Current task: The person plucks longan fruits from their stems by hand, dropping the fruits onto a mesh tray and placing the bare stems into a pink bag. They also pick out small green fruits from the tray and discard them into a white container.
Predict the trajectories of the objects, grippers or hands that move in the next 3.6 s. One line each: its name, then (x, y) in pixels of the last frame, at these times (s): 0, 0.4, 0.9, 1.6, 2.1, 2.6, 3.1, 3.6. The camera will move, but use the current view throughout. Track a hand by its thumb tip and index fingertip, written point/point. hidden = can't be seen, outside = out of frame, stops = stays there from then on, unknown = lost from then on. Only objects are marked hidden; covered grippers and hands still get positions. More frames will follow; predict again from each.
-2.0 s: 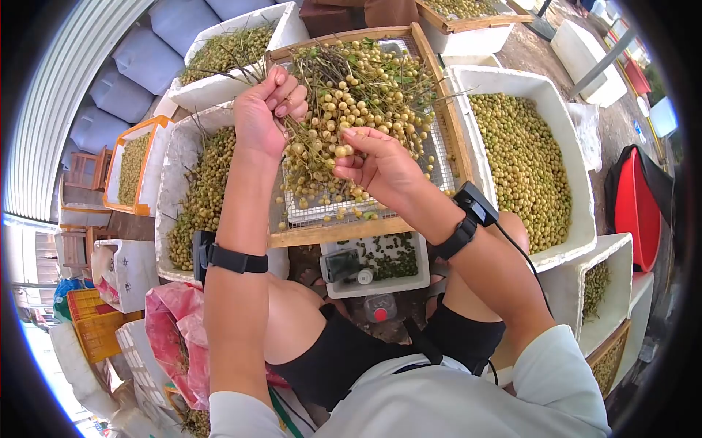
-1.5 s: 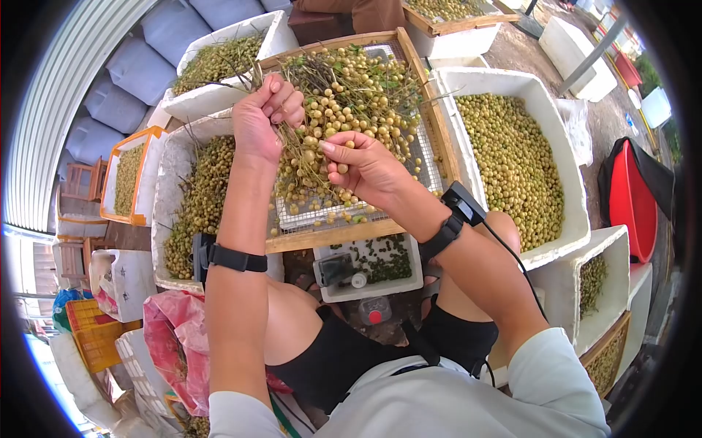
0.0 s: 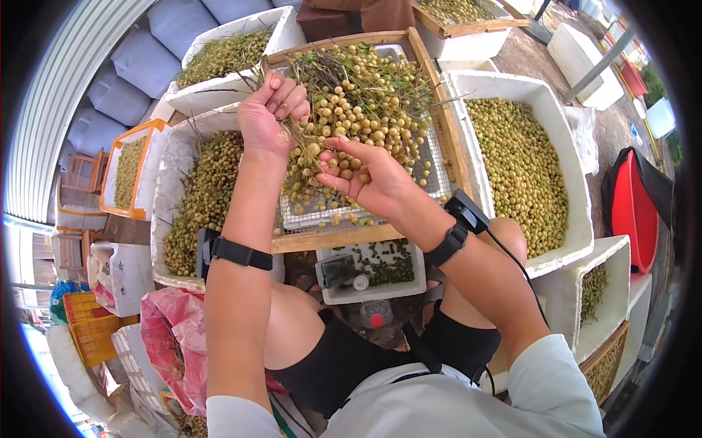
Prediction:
bundle of longan stems: (294, 134) (277, 133) (306, 138) (327, 127) (313, 132) (266, 137) (241, 170) (277, 166)
left hand: (272, 73)/(272, 86) (246, 78)/(248, 92) (287, 74)/(288, 88) (299, 67)/(301, 82) (297, 67)/(296, 82) (234, 70)/(235, 90) (196, 90)/(201, 118) (240, 90)/(247, 119)
right hand: (337, 142)/(332, 143) (337, 151)/(329, 148) (324, 140)/(334, 145) (361, 139)/(365, 131) (356, 125)/(337, 139) (416, 106)/(406, 112) (518, 146)/(530, 137) (313, 176)/(321, 165)

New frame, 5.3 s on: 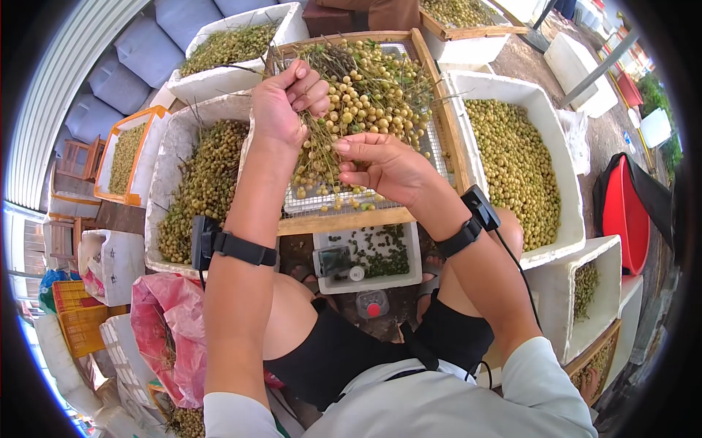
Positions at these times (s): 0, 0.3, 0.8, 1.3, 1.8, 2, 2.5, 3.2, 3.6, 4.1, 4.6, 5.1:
bundle of longan stems: (311, 127) (314, 128) (313, 125) (308, 124) (330, 131) (336, 134) (312, 117) (302, 113) (247, 103) (94, 266) (171, 337) hidden
left hand: (298, 57)/(296, 76) (305, 59)/(302, 77) (303, 57)/(300, 75) (303, 57)/(299, 73) (340, 69)/(335, 85) (343, 72)/(339, 87) (286, 73)/(282, 81) (280, 69)/(283, 81) (241, 77)/(242, 84) (70, 251)/(76, 252) (164, 329)/(150, 321) (151, 340)/(152, 336)
right hand: (346, 143)/(340, 146) (347, 143)/(343, 145) (348, 143)/(336, 141) (359, 137)/(350, 135) (351, 131)/(349, 134) (353, 138)/(350, 139) (344, 144)/(331, 141) (378, 150)/(368, 148) (578, 186)/(582, 176) (515, 215)/(514, 214) (540, 148)/(536, 133) (455, 123)/(452, 111)

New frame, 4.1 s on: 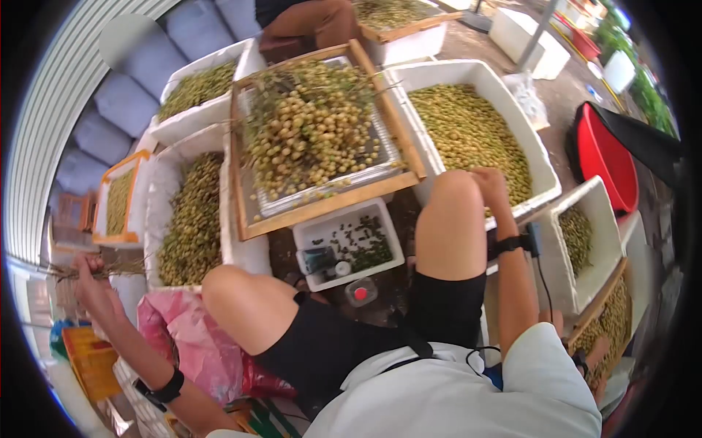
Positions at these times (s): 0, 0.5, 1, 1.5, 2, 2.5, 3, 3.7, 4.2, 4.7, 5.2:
bundle of longan stems: (101, 269) (176, 351) hidden hidden hidden hidden hidden hidden hidden hidden hidden
forked longan branch with green fruits: hidden hidden hidden hidden hidden (247, 70) (302, 42) (276, 68) (268, 78) (289, 77) (272, 85)
left hand: (80, 256)/(85, 257) (169, 342)/(156, 338) (157, 354)/(159, 351) (147, 178)/(145, 180) (258, 109)/(252, 100) (218, 99)/(218, 93) (220, 90)/(222, 87) (285, 80)/(283, 67) (272, 71)/(278, 70) (292, 75)/(300, 77) (269, 77)/(276, 75)
right hand: (472, 175)/(473, 174) (451, 94)/(450, 86) (364, 95)/(363, 88) (287, 92)/(295, 94) (275, 102)/(257, 89) (269, 80)/(257, 56) (294, 41)/(292, 42) (283, 69)/(289, 67) (312, 69)/(303, 95) (298, 86)/(303, 94) (313, 93)/(299, 109)

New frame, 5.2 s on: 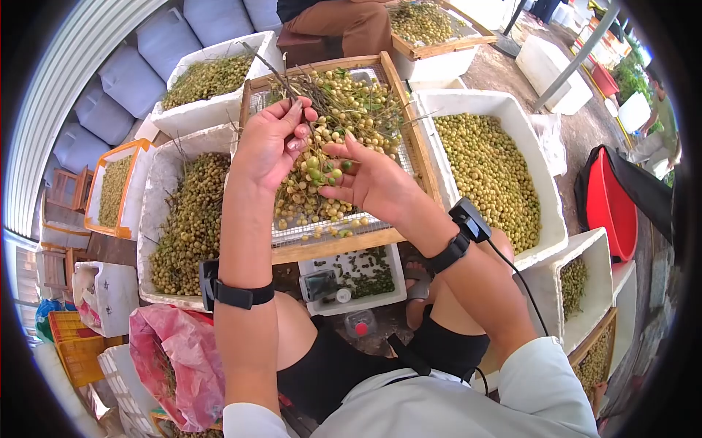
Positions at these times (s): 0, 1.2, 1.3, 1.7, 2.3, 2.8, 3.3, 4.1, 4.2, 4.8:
forked longan branch with green fruits: (301, 116) (289, 119) (284, 120) (280, 122) (276, 123) (282, 122) (280, 119) (296, 120) (294, 120) (290, 116)
left hand: (298, 105)/(308, 103) (285, 107)/(292, 104) (281, 108)/(287, 104) (274, 109)/(282, 104) (268, 112)/(274, 108) (277, 113)/(283, 109) (277, 107)/(286, 107) (296, 112)/(306, 114) stops
right hand: (351, 135)/(330, 149) (329, 157)/(320, 160) (329, 155)/(319, 154) (336, 148)/(318, 155) (326, 156)/(322, 159) (332, 172)/(323, 166) (327, 149)/(324, 160) (324, 145)/(319, 158) (327, 145)/(318, 158) (322, 147)/(319, 151)

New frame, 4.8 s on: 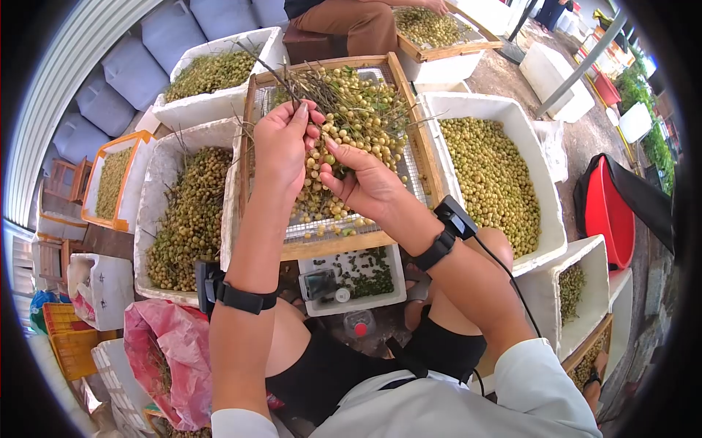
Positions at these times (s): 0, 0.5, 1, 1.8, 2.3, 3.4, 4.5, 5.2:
forked longan branch with green fruits: (301, 109) (295, 111) (292, 114) (212, 118) (79, 336) hidden hidden hidden
left hand: (305, 105)/(315, 106) (297, 103)/(305, 103) (291, 107)/(298, 105) (206, 114)/(213, 108) (86, 338)/(88, 334) (143, 337)/(138, 319) (272, 153)/(271, 149) (251, 169)/(246, 161)
right hand: (333, 142)/(329, 146) (340, 153)/(328, 147) (344, 150)/(336, 149) (482, 113)/(465, 110) (504, 218)/(504, 211) (602, 212)/(596, 193) (374, 140)/(353, 128) (282, 141)/(284, 137)

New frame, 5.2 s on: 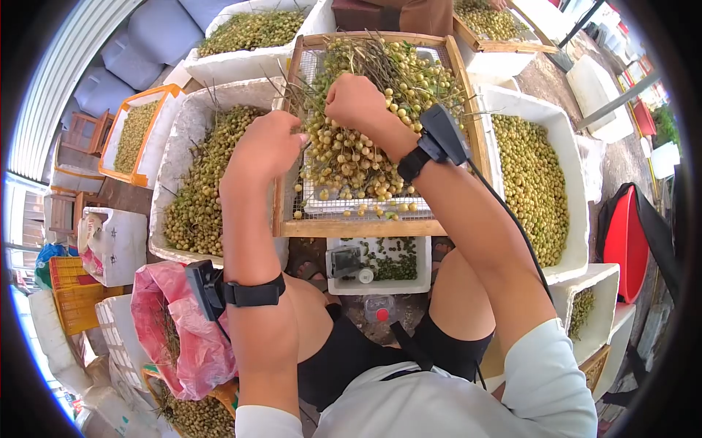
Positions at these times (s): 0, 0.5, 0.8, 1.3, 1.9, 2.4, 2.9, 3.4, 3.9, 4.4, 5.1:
small longan sprig: hidden hidden hidden (318, 111) (323, 78) (370, 100) (377, 124) (349, 108) (375, 105) (391, 120) (342, 122)
left hand: (300, 136)/(293, 126) (315, 138)/(313, 128) (297, 125)/(297, 99) (324, 118)/(314, 132) (322, 68)/(316, 56) (363, 77)/(308, 26) (392, 100)/(390, 101) (365, 90)/(360, 94) (395, 90)/(378, 95) (416, 104)/(390, 105) (355, 104)/(350, 107)
right hand: (334, 109)/(337, 105) (340, 97)/(347, 95) (351, 95)/(357, 88) (382, 94)/(383, 89) (417, 108)/(414, 99) (384, 100)/(372, 123) (385, 137)/(390, 133) (409, 140)/(422, 139) (408, 121)/(419, 112) (414, 136)/(421, 128) (414, 168)/(418, 160)

